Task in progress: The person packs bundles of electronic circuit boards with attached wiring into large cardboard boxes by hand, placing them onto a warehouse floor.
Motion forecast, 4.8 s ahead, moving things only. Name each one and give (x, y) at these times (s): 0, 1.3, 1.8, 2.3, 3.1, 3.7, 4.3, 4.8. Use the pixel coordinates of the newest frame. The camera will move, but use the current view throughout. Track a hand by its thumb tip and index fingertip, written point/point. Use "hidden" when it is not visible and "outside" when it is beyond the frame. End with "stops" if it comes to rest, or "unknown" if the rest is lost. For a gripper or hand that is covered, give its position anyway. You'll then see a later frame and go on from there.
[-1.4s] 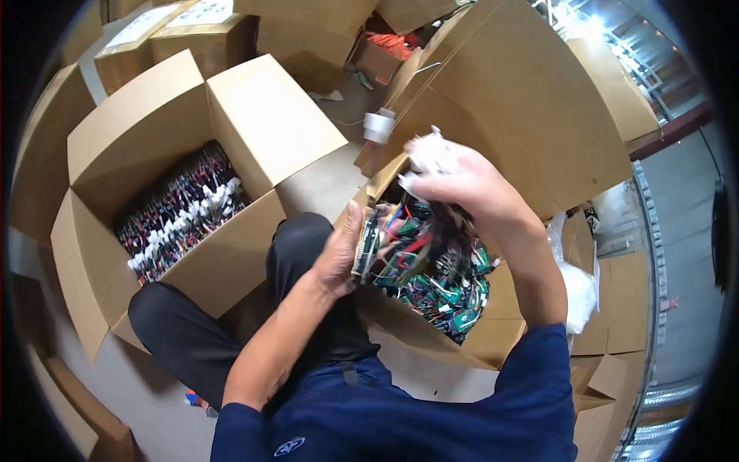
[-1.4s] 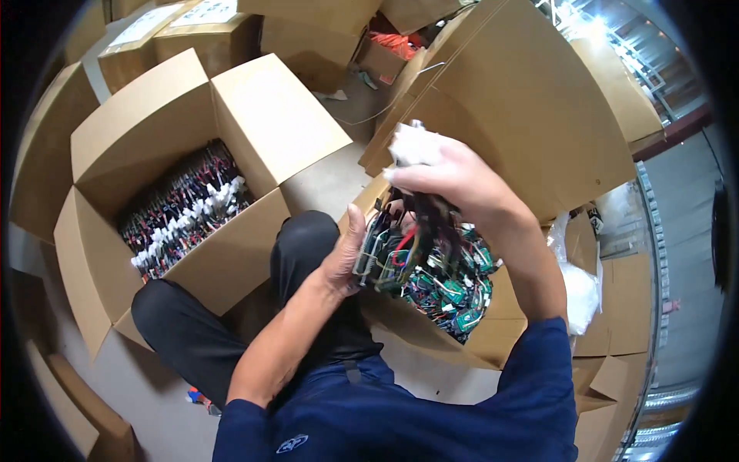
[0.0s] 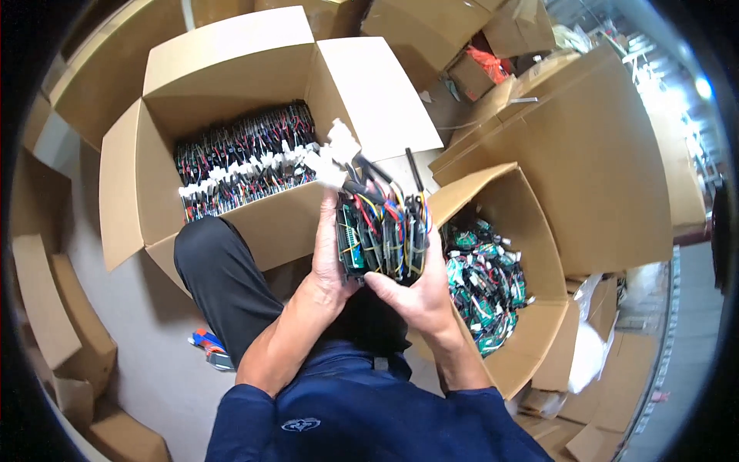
bundle of wired circuit boards: (381, 237) (413, 256) (291, 237) (255, 114) (290, 148) (289, 167) (260, 123) hidden
left hand: (328, 188)/(384, 185) (310, 222)/(396, 211) (229, 222)/(293, 195) (250, 81)/(239, 95) (303, 174)/(299, 178) (305, 188)/(295, 190) (323, 192)/(324, 172) (274, 195)/(269, 184)
right hand: (374, 275)/(414, 205) (500, 305)/(508, 296) (347, 270)/(348, 203) (321, 128)/(314, 96) (328, 174)/(337, 159) (330, 189)/(332, 186) (272, 148)/(255, 135) (333, 212)/(304, 178)

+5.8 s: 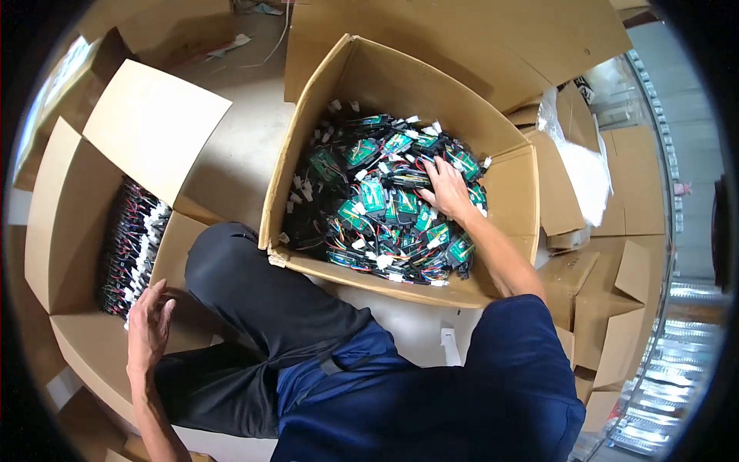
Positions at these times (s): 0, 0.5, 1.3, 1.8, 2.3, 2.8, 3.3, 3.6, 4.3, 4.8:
bundle of wired circuit boards: (410, 177) (426, 180) (359, 201) (332, 222) (324, 228) (311, 211) (321, 118) (284, 297) (316, 345) (251, 340)
left hand: (169, 303)/(163, 283) (163, 296)/(157, 275) (336, 167)/(351, 157) (293, 190)/(310, 179) (284, 197)/(309, 179) (286, 215)/(306, 187) (300, 337)/(308, 288) (210, 334)/(220, 234) (242, 305)/(311, 288) (188, 330)/(246, 284)
right hand: (423, 196)/(426, 162) (439, 193)/(435, 169) (388, 217)/(391, 174) (439, 161)/(458, 107) (359, 184)/(349, 145) (331, 243)/(330, 197) (324, 146)/(320, 112) (381, 306)/(352, 260) (330, 331)/(290, 241) (282, 334)/(253, 269)

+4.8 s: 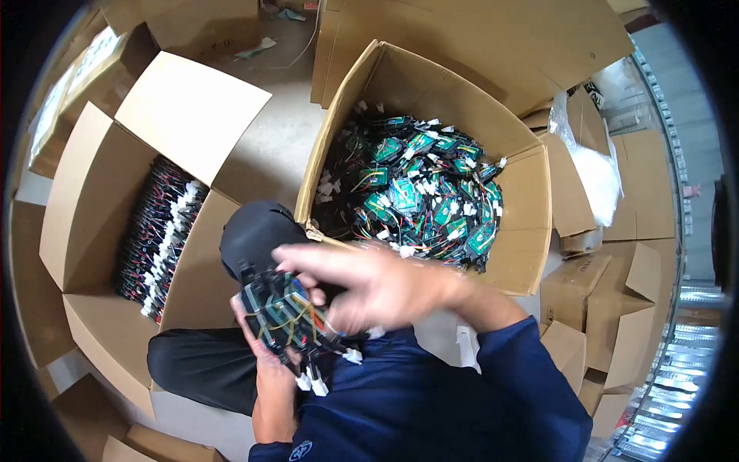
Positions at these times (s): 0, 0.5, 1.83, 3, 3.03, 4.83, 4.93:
bundle of wired circuit boards: (285, 312) (231, 326) (205, 301) (203, 378) (203, 378) (140, 314) hidden
left hand: (223, 297)/(286, 255) (206, 312)/(229, 276) (157, 331)/(177, 290) (220, 414)/(200, 409) (221, 414)/(201, 409) (153, 322)/(145, 330) (155, 324)/(147, 330)
right hand: (325, 296)/(303, 233) (376, 186)/(376, 179) (245, 317)/(205, 239) (219, 381)/(191, 353) (219, 380)/(191, 353) (131, 309)/(149, 311) (141, 330)/(140, 322)

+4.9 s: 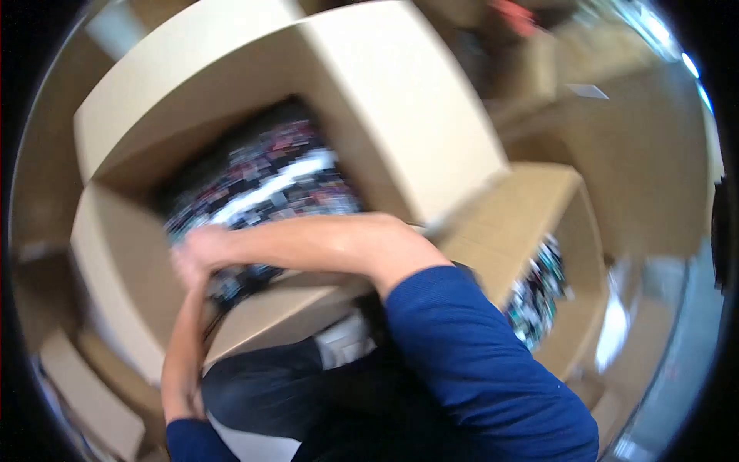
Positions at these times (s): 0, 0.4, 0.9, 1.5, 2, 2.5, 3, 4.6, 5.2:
bundle of wired circuit boards: hidden hidden hidden (535, 247) (611, 276) (561, 294) (551, 318) (530, 348) (465, 370)
left hand: (201, 247)/(186, 245) (195, 210)/(195, 214) (288, 256)/(283, 238) (313, 260)/(305, 241) (570, 349)/(576, 287) (555, 285)/(568, 279) (558, 289)/(569, 293) (506, 330)/(531, 311) (437, 378)/(487, 331)
right hand: (203, 268)/(204, 255) (590, 217)/(580, 213) (517, 264)/(527, 250) (536, 254)/(545, 248) (600, 303)/(608, 295) (592, 326)/(594, 294) (574, 336)/(582, 324) (534, 385)/(566, 320) (526, 279)/(529, 268)

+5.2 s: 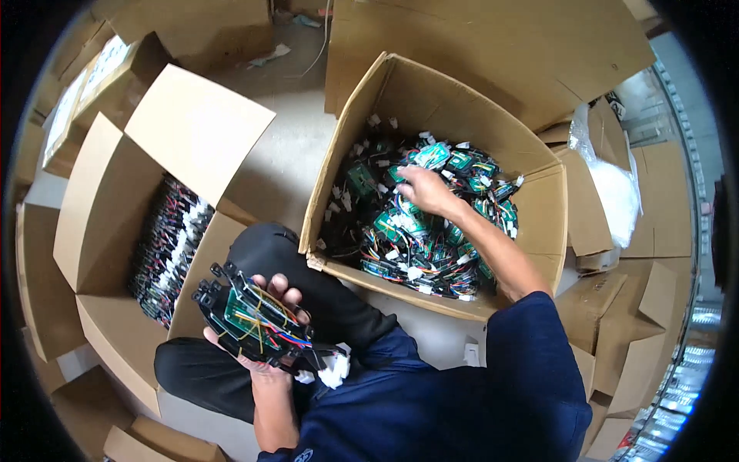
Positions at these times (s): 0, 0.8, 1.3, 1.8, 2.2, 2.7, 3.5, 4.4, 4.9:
bundle of wired circuit boards: (248, 321) (253, 318) (255, 313) (218, 300) (191, 345) (192, 350) (178, 356) (175, 265) (172, 269)
left hand: (202, 332)/(261, 274) (208, 324)/(269, 270) (201, 325)/(258, 270) (169, 316)/(202, 264) (171, 363)/(184, 318) (167, 375)/(184, 330) (194, 391)/(171, 384) (179, 278)/(177, 280) (176, 280)/(169, 288)
right hand: (401, 192)/(399, 178) (437, 152)/(440, 161) (436, 141)/(452, 139) (252, 308)/(227, 263) (197, 331)/(187, 311) (217, 364)/(195, 314) (202, 358)/(194, 329) (181, 264)/(178, 248) (182, 266)/(179, 251)

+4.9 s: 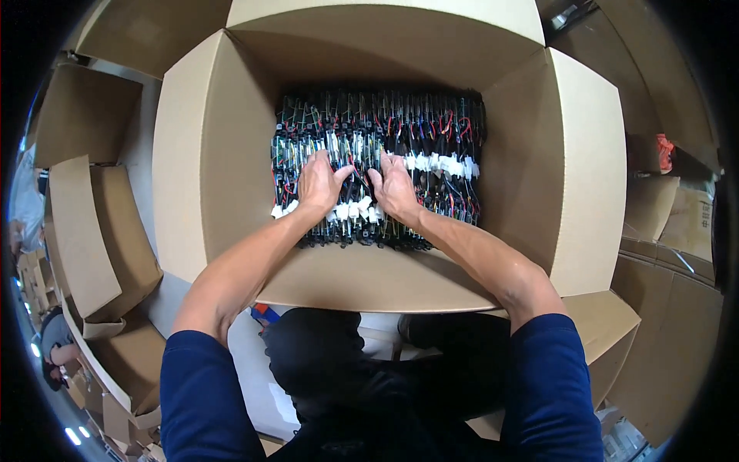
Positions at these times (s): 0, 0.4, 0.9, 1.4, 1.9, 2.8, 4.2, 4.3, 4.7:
bundle of wired circuit boards: hidden hidden hidden hidden (558, 367) (557, 348) (594, 449) (573, 445) (550, 437)
left hand: (347, 171)/(326, 164) (333, 156)/(329, 164) (315, 141)/(310, 146) (387, 294)/(355, 309) (382, 292)/(372, 290) (385, 311)/(375, 301) (552, 424)/(555, 441) (568, 417)/(572, 437) (571, 411)/(572, 433)
right hand: (370, 172)/(382, 153) (371, 174)/(380, 156) (392, 174)/(401, 165) (564, 392)/(565, 392) (553, 367)/(566, 357) (557, 351)/(559, 347) outside outside outside/(563, 452)

